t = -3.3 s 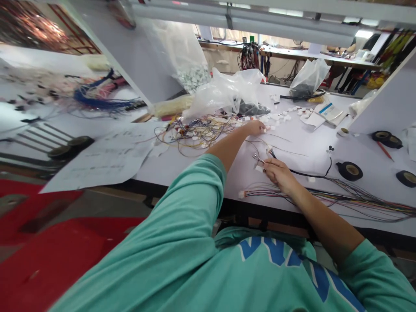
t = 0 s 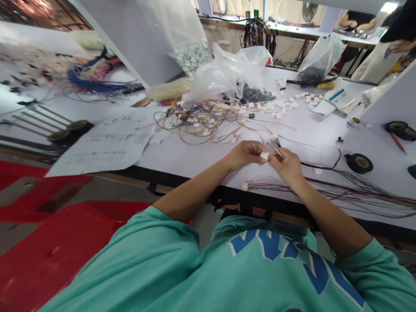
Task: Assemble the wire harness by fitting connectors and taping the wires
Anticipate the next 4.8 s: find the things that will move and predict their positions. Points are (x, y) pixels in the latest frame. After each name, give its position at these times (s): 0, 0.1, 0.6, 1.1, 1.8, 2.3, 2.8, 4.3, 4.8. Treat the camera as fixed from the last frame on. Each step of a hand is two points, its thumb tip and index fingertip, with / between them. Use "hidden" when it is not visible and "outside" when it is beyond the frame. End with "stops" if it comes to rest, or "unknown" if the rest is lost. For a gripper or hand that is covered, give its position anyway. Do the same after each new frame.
left hand: (268, 163)/(265, 155) (268, 162)/(264, 154) (261, 160)/(260, 153) (268, 150)/(264, 154) (268, 153)/(265, 149) (266, 154)/(263, 151) (271, 159)/(265, 157) (269, 155)/(267, 154) (268, 156)/(266, 153)
right hand: (270, 157)/(273, 162) (269, 155)/(274, 161) (273, 147)/(273, 156) (271, 152)/(272, 161) (274, 156)/(274, 160) (273, 158)/(277, 163) (270, 161)/(274, 166) (269, 154)/(274, 160) (276, 157)/(278, 160)

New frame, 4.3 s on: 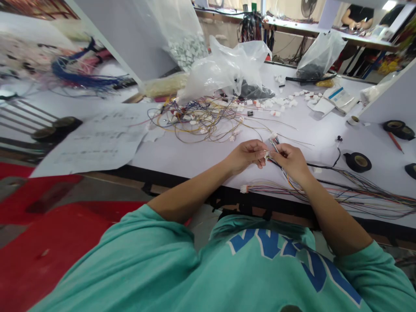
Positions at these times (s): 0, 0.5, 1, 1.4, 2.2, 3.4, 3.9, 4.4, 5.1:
right hand: (269, 153)/(273, 159) (275, 156)/(277, 159) (276, 157)/(281, 161) (271, 157)/(277, 162) (276, 151)/(270, 149) (275, 157)/(278, 162) (276, 159)/(280, 163) (276, 159)/(277, 164) (271, 160)/(277, 165)

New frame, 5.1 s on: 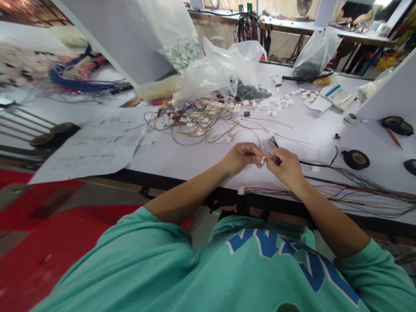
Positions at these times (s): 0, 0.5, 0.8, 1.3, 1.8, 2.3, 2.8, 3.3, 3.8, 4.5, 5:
white plastic connector: (263, 160) (262, 156) (261, 156) (259, 157) (259, 157) (261, 161) (261, 159) (257, 147) (275, 119) (366, 178) (340, 148)
multicolored wire harness: (299, 169) (300, 170) (300, 169) (300, 169) (300, 169) (299, 169) (299, 169) (298, 174) (312, 181) (342, 199) (334, 198)
left hand: (264, 160)/(261, 158) (263, 154)/(260, 153) (262, 153)/(260, 153) (262, 153)/(259, 153) (263, 155)/(259, 155) (265, 159)/(261, 157) (265, 157)/(260, 156) (259, 146)/(253, 143) (276, 129)/(275, 130) (348, 187)/(342, 186) (329, 159)/(326, 167)
right hand: (268, 160)/(273, 165) (269, 151)/(265, 148) (272, 158)/(270, 163) (271, 159)/(268, 164) (268, 162)/(266, 166) (266, 164)/(267, 168) (266, 164)/(267, 168) (266, 154)/(265, 163) (290, 150)/(287, 159) (352, 173)/(348, 170) (362, 258)/(365, 264)

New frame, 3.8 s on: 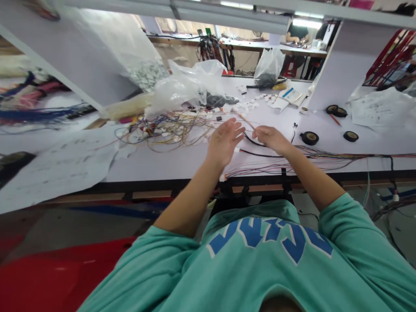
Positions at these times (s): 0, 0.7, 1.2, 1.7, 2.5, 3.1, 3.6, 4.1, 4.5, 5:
white plastic connector: (234, 111) (303, 139) (282, 123) (286, 125) (295, 126) (304, 137) (304, 145) (301, 147) (305, 149) (309, 147)
multicolored wire harness: (273, 153) (292, 158) (288, 160) (288, 159) (284, 156) (286, 155) (291, 156) stops
black tape roll: (309, 138) (309, 138) (309, 138) (308, 138) (293, 146) (297, 148) (281, 136) (295, 159) (288, 136) (292, 164)
left hand: (234, 117)/(234, 118) (294, 148)/(290, 149) (279, 133)/(276, 137) (282, 136)/(277, 138) (284, 143)/(285, 138) (292, 143)/(289, 146) (300, 151)/(293, 150) (289, 155)/(289, 153) (292, 145)/(284, 141) (297, 172)/(293, 153)
right hand: (252, 134)/(251, 141) (292, 137)/(292, 137) (322, 202)/(324, 206) (310, 140)/(307, 135) (298, 155)/(294, 145) (294, 152)/(290, 147) (295, 151)/(288, 144) (291, 148)/(294, 154) (293, 146)/(295, 151) (295, 146)/(304, 155)

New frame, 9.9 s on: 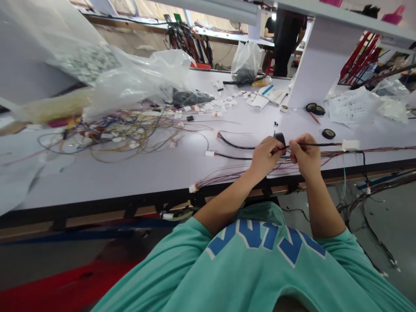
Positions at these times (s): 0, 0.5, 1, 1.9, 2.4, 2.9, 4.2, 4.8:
white plastic connector: (350, 145) (354, 172) (371, 166) (372, 141) (318, 148) (205, 113) (197, 126) (194, 134)
multicolored wire harness: (286, 153) (289, 152) (293, 152) (293, 153) (274, 148) (272, 149) (269, 149) (269, 154)
black tape roll: (280, 143) (275, 132) (287, 140) (292, 166) (281, 149) (279, 146) (266, 166) (271, 171)
left hand: (284, 151)/(281, 152) (293, 135)/(288, 144) (290, 149)/(288, 148) (299, 175)/(293, 152) (277, 136)/(273, 143) (275, 143)/(273, 149) (268, 138)/(268, 142) (271, 149)/(271, 156)
right hand: (287, 142)/(294, 146) (289, 143)/(294, 146) (297, 140)/(303, 143) (295, 141)/(303, 147) (274, 148)/(280, 139) (275, 148)/(271, 145) (274, 160)/(271, 160) (272, 180)/(263, 184)

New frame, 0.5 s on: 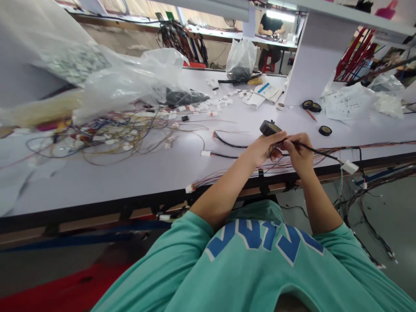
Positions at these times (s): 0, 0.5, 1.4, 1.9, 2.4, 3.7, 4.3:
white plastic connector: (350, 167) (366, 161) (367, 136) (314, 145) (198, 112) (191, 125) (189, 134)
multicolored wire harness: (285, 150) (290, 149) (290, 150) (270, 146) (268, 147) (265, 147) (265, 152)
black tape roll: (270, 130) (283, 138) (289, 163) (277, 146) (275, 144) (263, 164) (268, 169)
left hand: (289, 132)/(284, 142) (286, 146)/(284, 146) (296, 172)/(290, 149) (272, 134)/(269, 141) (270, 141)/(269, 147) (263, 136)/(264, 140) (267, 147)/(267, 154)
right hand: (285, 140)/(290, 143) (293, 137)/(299, 140) (292, 138)/(299, 144) (270, 146)/(276, 137) (271, 146)/(267, 143) (270, 158)/(267, 159) (270, 178)/(260, 182)

